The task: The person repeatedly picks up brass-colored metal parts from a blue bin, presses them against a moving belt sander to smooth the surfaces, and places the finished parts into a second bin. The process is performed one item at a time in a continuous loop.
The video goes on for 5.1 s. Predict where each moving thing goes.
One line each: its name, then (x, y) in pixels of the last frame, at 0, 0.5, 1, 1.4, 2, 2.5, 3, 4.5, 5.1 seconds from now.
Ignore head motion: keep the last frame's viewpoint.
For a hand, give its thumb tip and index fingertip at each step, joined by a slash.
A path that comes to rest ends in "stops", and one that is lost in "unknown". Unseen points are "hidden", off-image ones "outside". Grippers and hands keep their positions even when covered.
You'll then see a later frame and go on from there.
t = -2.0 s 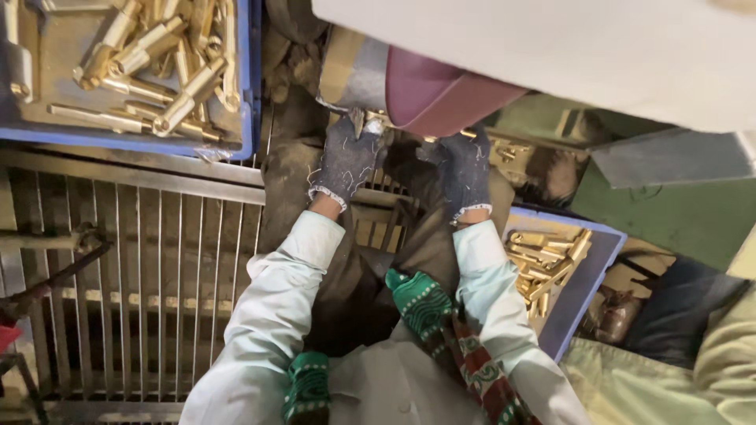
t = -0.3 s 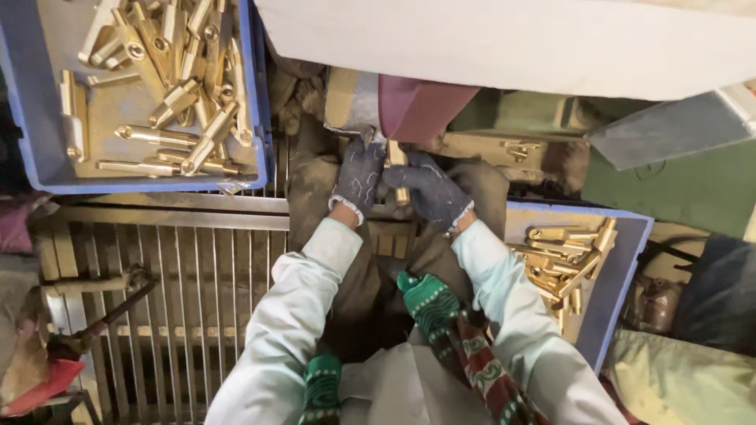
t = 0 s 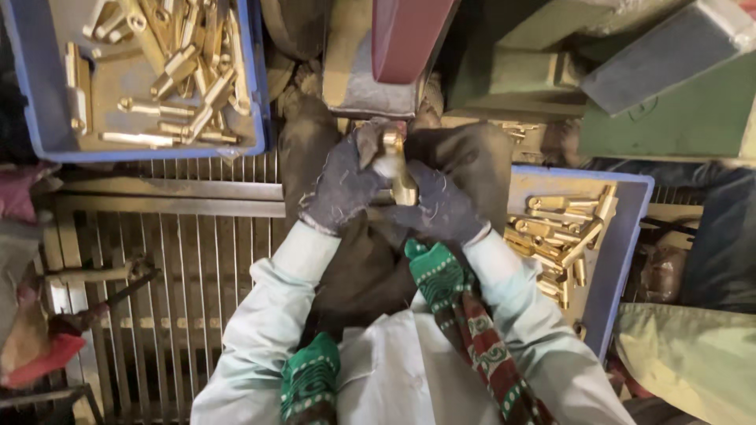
brass hinge-shaped metal part: (398, 166) (400, 150) (404, 159) (343, 178) (205, 163) (166, 87) stops
brass hinge-shaped metal part: hidden hidden hidden hidden hidden (578, 220) (407, 176) (379, 126) (372, 81)
left hand: (394, 164)/(393, 137) (388, 139)/(381, 115) (392, 134)/(398, 125) (277, 115)/(280, 105) (180, 139)/(197, 117) (344, 151)/(356, 130) (361, 175)/(361, 141) (352, 130)/(344, 92) (351, 54)/(324, 59)
right hand: (391, 210)/(393, 171) (374, 200)/(385, 162) (386, 171)/(376, 159) (374, 235)/(383, 198) (481, 261)/(499, 240) (571, 220)/(558, 199) (421, 212)/(439, 171) (397, 160)/(404, 122) (384, 110)/(384, 113)

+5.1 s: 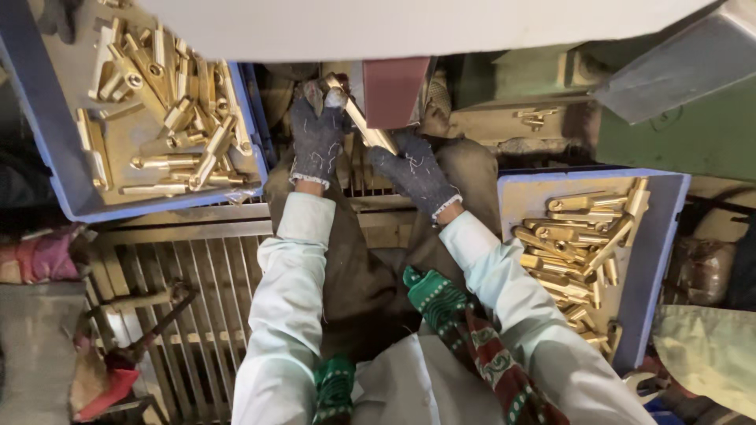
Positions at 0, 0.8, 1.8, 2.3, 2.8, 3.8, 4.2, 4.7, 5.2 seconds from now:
brass hinge-shaped metal part: (360, 116) (390, 175) (384, 120) (417, 192) (427, 128) (397, 112) (389, 125) (398, 217) (411, 123)
left hand: (335, 90)/(310, 92) (339, 197)/(336, 148) (347, 123)/(349, 127) (363, 220)/(368, 170) (388, 128)/(385, 126) (356, 121)/(354, 118) (349, 137)/(349, 122) (363, 242)/(375, 187) (373, 129)/(374, 126)
right hand: (373, 152)/(374, 151) (421, 187)/(430, 154) (408, 110)/(416, 94) (444, 194)/(463, 152) (455, 130)/(462, 108) (418, 111)/(435, 92) (410, 139)/(429, 112) (413, 238)/(428, 200) (424, 135)/(437, 111)

